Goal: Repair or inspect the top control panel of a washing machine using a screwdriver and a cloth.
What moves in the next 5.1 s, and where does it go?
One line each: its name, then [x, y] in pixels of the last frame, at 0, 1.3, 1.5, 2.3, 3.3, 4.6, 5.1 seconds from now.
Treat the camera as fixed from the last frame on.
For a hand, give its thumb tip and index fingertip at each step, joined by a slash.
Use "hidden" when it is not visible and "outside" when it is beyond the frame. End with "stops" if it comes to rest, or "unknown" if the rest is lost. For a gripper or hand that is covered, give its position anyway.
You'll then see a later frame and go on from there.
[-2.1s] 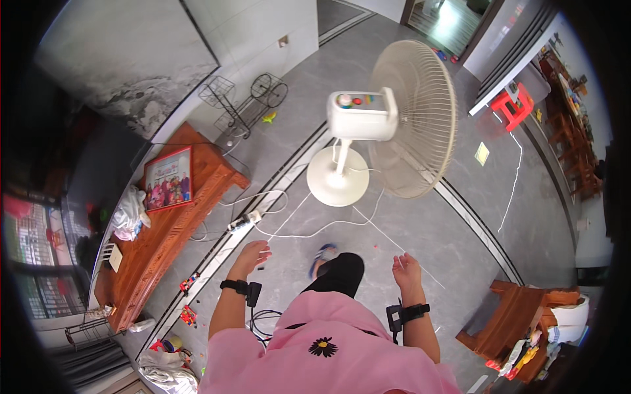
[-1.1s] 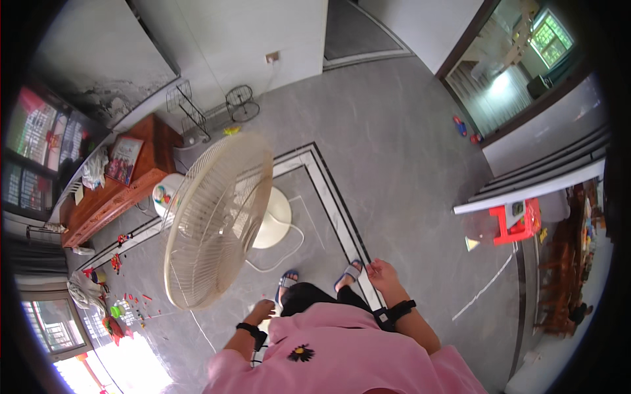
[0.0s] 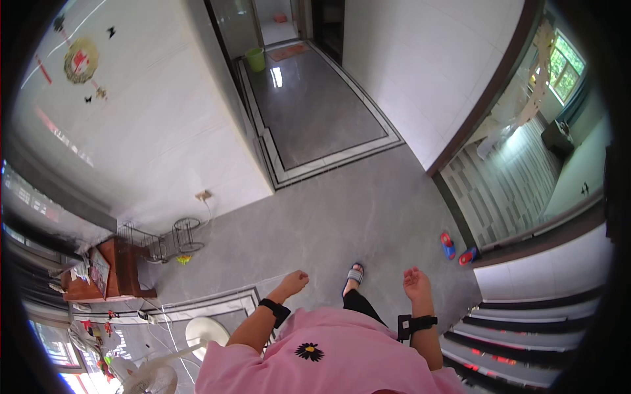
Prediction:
wooden door with dark stripe and black handle: hidden [210, 14] [210, 14] [179, 38] [160, 58] [161, 66] [167, 61]
left hand: [309, 281]/[307, 279] [283, 61]/[283, 64] [270, 53]/[270, 56] [199, 57]/[196, 61] [186, 61]/[184, 64] [165, 78]/[164, 81] [164, 81]/[165, 85]
right hand: [414, 274]/[415, 268] [329, 38]/[328, 40] [304, 30]/[304, 33] [244, 32]/[244, 35] [193, 57]/[192, 59] [172, 64]/[172, 66] [147, 80]/[147, 80]

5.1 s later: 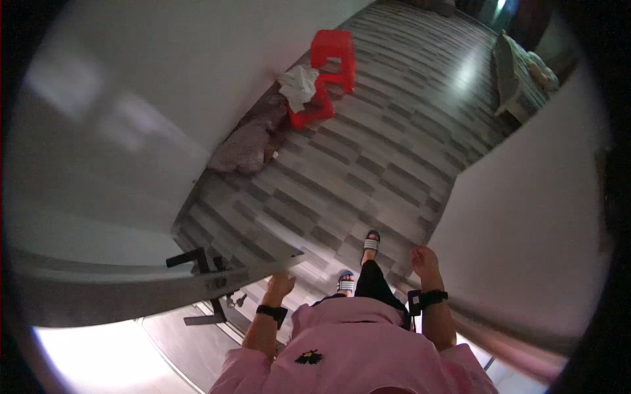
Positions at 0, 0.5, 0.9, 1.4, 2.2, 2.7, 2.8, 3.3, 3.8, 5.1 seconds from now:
wooden door with dark stripe and black handle: [168, 291] [174, 337] [191, 315] [183, 294] [198, 235] [195, 259] [191, 268] [169, 222] stops
screwdriver with black and red handle: hidden hidden hidden hidden hidden [285, 134] [289, 129] [283, 122] [289, 171] hidden
left hand: [292, 281]/[285, 273] [293, 289]/[284, 292] [298, 284]/[291, 287] [309, 260]/[303, 270] [257, 207]/[257, 211] [254, 192]/[234, 199] [263, 186]/[245, 196] [292, 193]/[282, 206] [382, 256]/[378, 272] [225, 381]/[238, 384]
right hand: [420, 248]/[419, 248] [394, 159]/[395, 162] [330, 127]/[328, 127] [292, 124]/[292, 126] [281, 152]/[281, 147] [286, 136]/[286, 134] [289, 132]/[288, 132] [289, 125]/[290, 126] [290, 170]/[289, 176] [221, 305]/[225, 305]

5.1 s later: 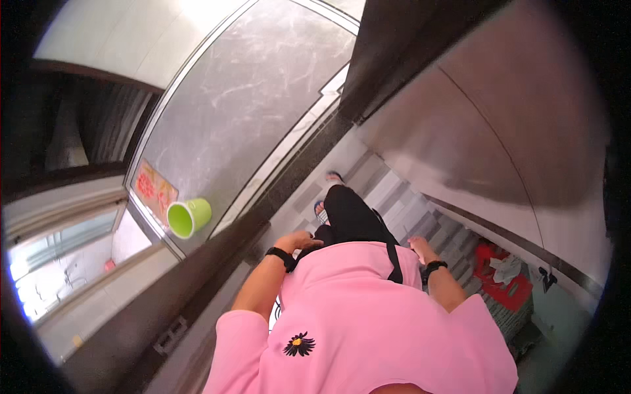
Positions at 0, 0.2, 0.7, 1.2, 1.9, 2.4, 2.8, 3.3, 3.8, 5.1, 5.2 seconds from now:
left hand: [321, 244]/[310, 245] [298, 207]/[292, 212] [255, 81]/[250, 82] outside/[291, 4] outside outside outside [533, 3]/[530, 3] [563, 44]/[561, 43] [599, 141]/[597, 141] [601, 154]/[599, 153]
right hand: [411, 241]/[409, 242] [394, 221]/[391, 223] [352, 133]/[351, 137] [301, 67]/[298, 67] outside outside outside unknown

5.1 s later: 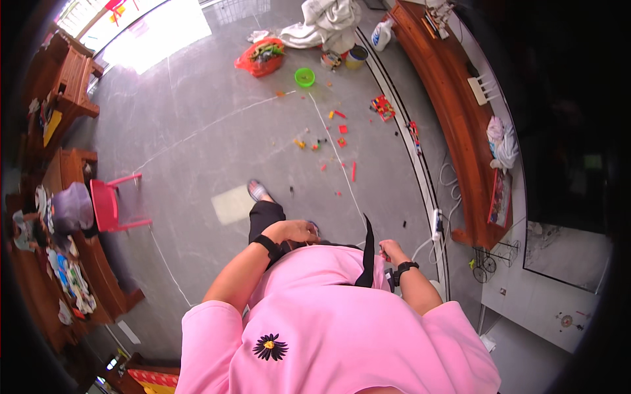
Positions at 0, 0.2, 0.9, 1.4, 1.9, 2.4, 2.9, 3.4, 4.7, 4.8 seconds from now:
screwdriver with black and red handle: [382, 250] [355, 201] [235, 8] outside outside outside outside outside outside outside
left hand: [318, 242]/[314, 238] [266, 160]/[265, 164] outside outside outside outside outside outside unknown
right hand: [381, 248]/[378, 249] [355, 198]/[352, 200] [235, 9]/[234, 10] outside outside outside outside outside outside outside

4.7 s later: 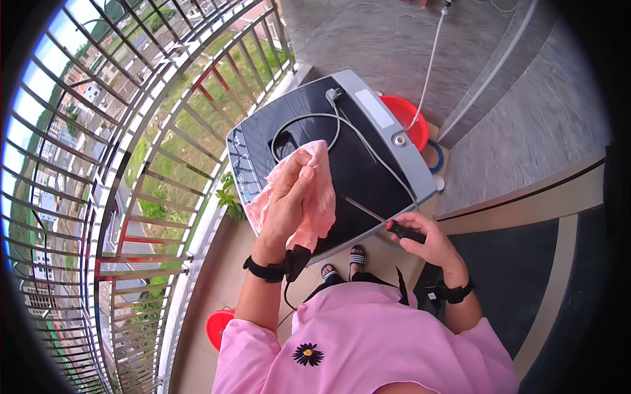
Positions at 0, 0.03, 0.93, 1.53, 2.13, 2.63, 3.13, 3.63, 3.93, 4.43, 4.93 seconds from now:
screwdriver with black and red handle: [388, 225] [384, 223] [459, 169] [454, 154] [440, 158] [422, 160] [406, 148] [394, 133] [382, 116] [391, 123] [387, 120]
pink cloth: [308, 197] [315, 191] [395, 178] [378, 169] [377, 174] [375, 184] [373, 199] [370, 190] [371, 187] [371, 181] [368, 186]
left hand: [299, 172]/[305, 171] [318, 165]/[324, 166] [407, 165]/[405, 169] [386, 160]/[379, 150] [401, 174]/[395, 164] [398, 150]/[394, 139] [396, 159]/[394, 146] [378, 157]/[375, 142] [372, 164]/[370, 150] [359, 165]/[356, 152] [333, 180]/[317, 164]
right hand: [398, 240]/[393, 218] [394, 240]/[390, 217] [464, 189]/[462, 175] [462, 166]/[458, 156] [448, 171]/[446, 159] [431, 174]/[430, 163] [410, 163]/[411, 159] [395, 149]/[396, 138] [386, 128]/[385, 120] [400, 139]/[397, 126] [393, 133]/[394, 128]

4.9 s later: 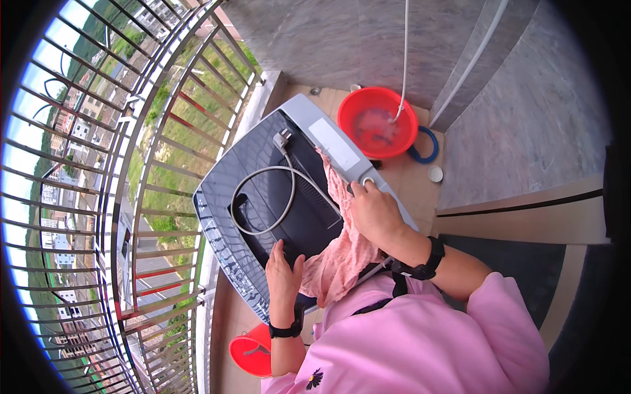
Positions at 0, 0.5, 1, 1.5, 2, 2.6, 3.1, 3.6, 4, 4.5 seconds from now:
screwdriver with black and red handle: [348, 185] [349, 180] [360, 194] [353, 191] [373, 205] [373, 201] [370, 201] [361, 197] [364, 206] [384, 213]
pink cloth: [343, 248] [352, 245] [339, 247] [352, 255] [358, 248] [361, 250] [361, 255] [354, 268] [359, 258] [364, 251]
left hand: [299, 259]/[279, 245] [348, 236]/[334, 214] [381, 240]/[377, 220] [371, 238]/[370, 222] [339, 195]/[329, 192] [345, 195]/[337, 198] [366, 215]/[365, 206] [370, 233]/[373, 215] [364, 223]/[359, 210] [344, 204]/[335, 203]
right hand: [356, 203]/[358, 194] [358, 198]/[357, 183] [373, 212]/[370, 195] [361, 208]/[359, 194] [384, 226]/[381, 210] [381, 220]/[378, 206] [379, 221]/[376, 203] [364, 220]/[365, 205] [374, 220]/[374, 210] [395, 226]/[393, 214]

